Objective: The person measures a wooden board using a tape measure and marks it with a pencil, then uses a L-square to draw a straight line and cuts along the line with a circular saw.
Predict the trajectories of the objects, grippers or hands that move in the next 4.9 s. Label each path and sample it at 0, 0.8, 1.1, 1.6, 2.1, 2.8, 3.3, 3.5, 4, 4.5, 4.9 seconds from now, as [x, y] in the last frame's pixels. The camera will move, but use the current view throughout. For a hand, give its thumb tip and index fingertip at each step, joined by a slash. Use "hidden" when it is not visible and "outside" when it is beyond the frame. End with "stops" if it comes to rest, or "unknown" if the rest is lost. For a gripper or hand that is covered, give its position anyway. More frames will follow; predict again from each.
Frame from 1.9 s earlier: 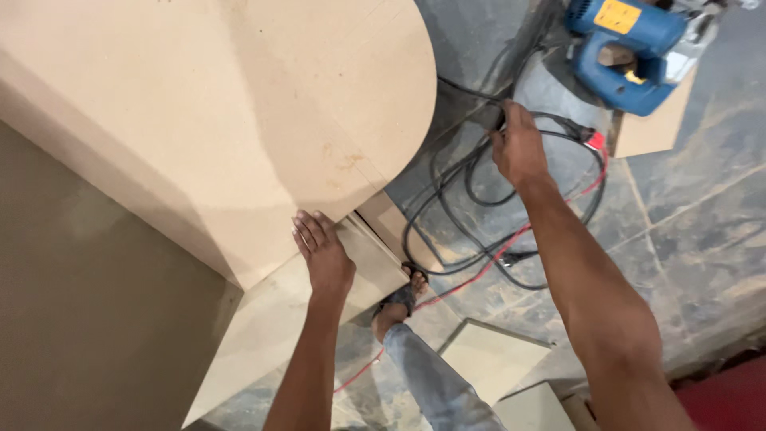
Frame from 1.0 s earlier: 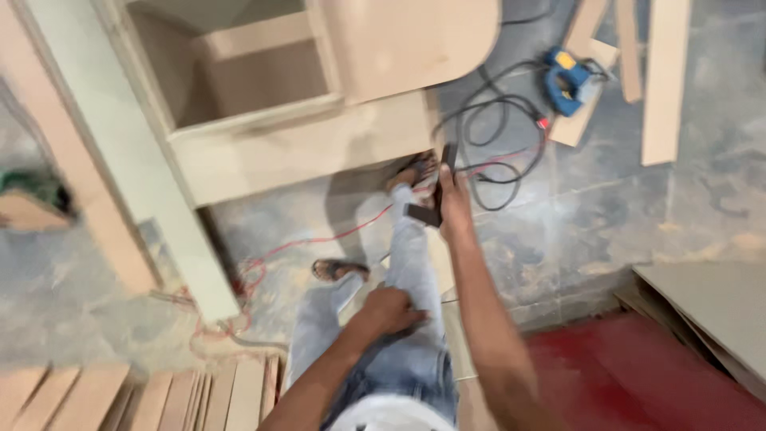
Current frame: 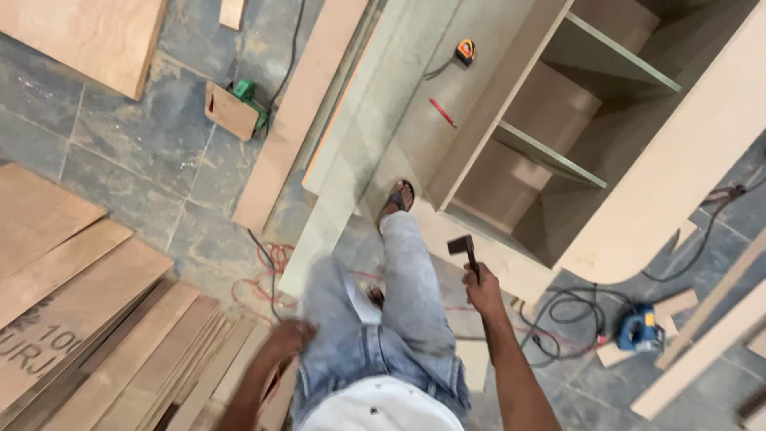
dark metal L-square: [472, 259] [322, 260] [253, 210] [295, 167] [353, 154] [291, 120] [273, 114] [274, 99] [285, 140] [334, 196] [347, 211]
green circular saw with wooden base plate: [236, 109] [236, 109] [236, 109] [236, 109] [236, 109] [178, 92] outside outside [121, 277] [295, 266] [303, 273]
left hand: [317, 328]/[312, 339] outside [377, 9]/[378, 14] [322, 157]/[334, 160] [334, 123]/[335, 119] [263, 85]/[260, 77] [237, 73]/[237, 63] [244, 68]/[246, 57] [302, 116]/[318, 114] [351, 187]/[365, 194] [362, 205]/[374, 210]
right hand: [474, 275]/[468, 270] [317, 258]/[312, 251] [242, 202]/[240, 197] [260, 170]/[265, 169] [226, 72]/[229, 65] [165, 72]/[172, 74] outside outside [84, 283]/[104, 284] [281, 275]/[283, 271] [278, 285]/[293, 279]

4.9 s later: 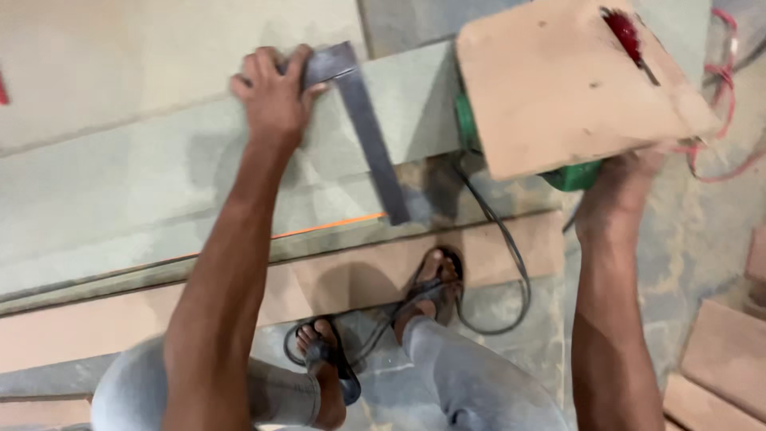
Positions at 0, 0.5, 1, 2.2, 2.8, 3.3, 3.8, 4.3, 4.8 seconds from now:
dark metal L-square: [360, 110] [355, 122] [348, 74] [361, 99] [356, 97] [357, 97] [356, 100] [343, 91] [358, 92]
green circular saw with wooden base plate: [572, 96] [565, 92] [526, 94] [487, 197] [470, 195] [462, 192] [463, 175] [420, 29] outside
left hand: [322, 89]/[305, 53] [325, 76]/[309, 47] [327, 71]/[311, 38] [328, 69]/[313, 38] [333, 69]/[307, 34] [338, 73]/[308, 32] [339, 74]/[309, 37] [336, 72]/[308, 36] [340, 81]/[310, 42]
right hand: [663, 144]/[605, 111] [586, 138]/[542, 136] [581, 142]/[568, 123] [505, 232]/[511, 229] [479, 227]/[491, 221] [468, 227]/[477, 228] [463, 204]/[473, 207] [436, 37]/[446, 44] outside

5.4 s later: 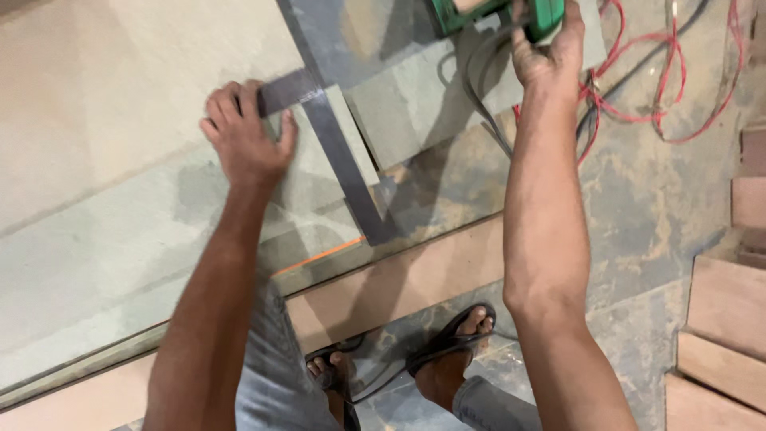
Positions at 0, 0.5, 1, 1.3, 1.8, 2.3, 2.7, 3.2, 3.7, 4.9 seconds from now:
dark metal L-square: [330, 134] [371, 137] [452, 133] [452, 142] stops
green circular saw with wooden base plate: [491, 12] hidden hidden hidden hidden outside stops
long pale green board: [126, 233] [142, 203] [124, 208] [121, 210] [91, 254] [33, 281] [70, 282] [120, 381] outside outside
left hand: [286, 115]/[255, 85] [319, 106]/[286, 85] [334, 225]/[286, 151] [312, 224]/[280, 165] [269, 254]/[280, 223] [273, 238]/[285, 221] [281, 281]/[272, 251] outside outside unknown
right hand: [571, 1]/[547, 1] [385, 197]/[402, 183] [439, 186]/[470, 179] [370, 157]/[371, 169] [397, 201]/[382, 212] [392, 195]/[363, 184] [373, 191]/[370, 182] unknown

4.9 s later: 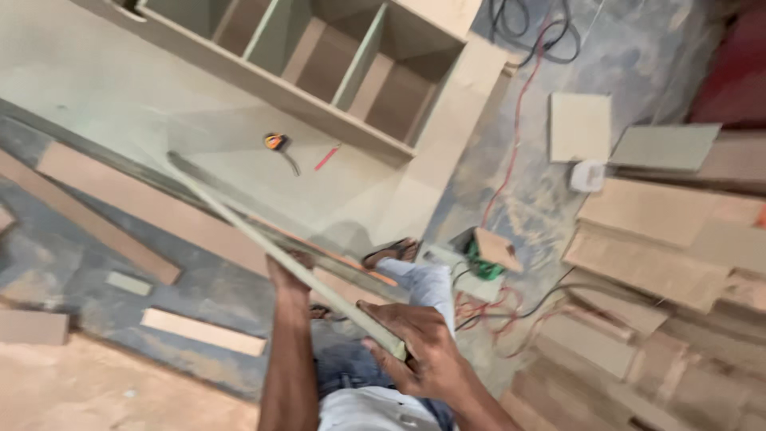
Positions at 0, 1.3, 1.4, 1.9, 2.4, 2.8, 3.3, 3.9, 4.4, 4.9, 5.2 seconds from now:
long pale green board: [281, 257] outside outside outside outside outside outside outside outside outside outside
left hand: [273, 239]/[287, 242] outside outside outside outside outside outside outside outside outside outside
right hand: [370, 345]/[372, 311] outside/[724, 12] outside outside outside outside outside outside outside outside outside

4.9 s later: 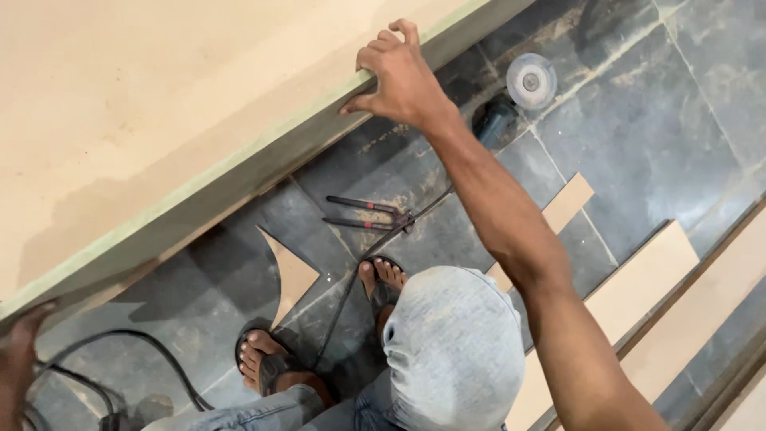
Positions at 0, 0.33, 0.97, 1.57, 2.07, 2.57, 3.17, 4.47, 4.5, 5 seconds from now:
long pale green board: [275, 150] [294, 129] [314, 115] [321, 118] [277, 143] [199, 195] [209, 204] [226, 193] stops
left hand: [55, 305]/[27, 306] [82, 286]/[42, 298] [133, 244]/[95, 253] [146, 246]/[109, 254] [156, 238]/[114, 231] [134, 289]/[41, 292] [129, 289]/[84, 283] [123, 292]/[86, 287] [123, 292]/[86, 287] [121, 291]/[92, 287]
right hand: [344, 114]/[360, 71] [375, 91]/[390, 51] [413, 63]/[425, 30] [419, 64]/[430, 32] [325, 119]/[309, 81] [223, 191]/[208, 163] [228, 200]/[221, 176] [240, 193]/[234, 166] [241, 192]/[235, 165] [248, 188]/[240, 166]

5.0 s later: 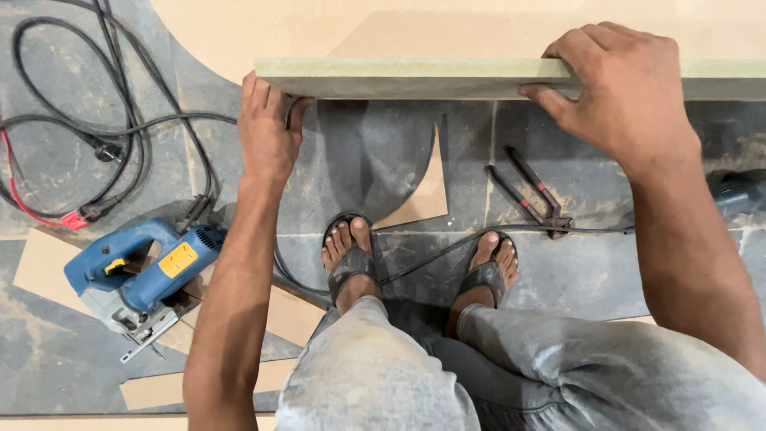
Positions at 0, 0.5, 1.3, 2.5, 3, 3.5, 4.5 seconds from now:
long pale green board: [497, 78] [526, 80] [545, 77] [538, 82] [532, 80] [521, 81] [533, 81]
left hand: [307, 99]/[295, 76] [298, 99]/[286, 75] [291, 105]/[281, 68] [304, 101]/[288, 68] [302, 102]/[292, 79] [300, 102]/[289, 73] [296, 101]/[290, 78]
right hand: [532, 90]/[559, 62] [553, 96]/[585, 56] [607, 97]/[661, 55] [594, 97]/[622, 65] [555, 97]/[582, 58] [537, 92]/[560, 64] [542, 93]/[559, 56]

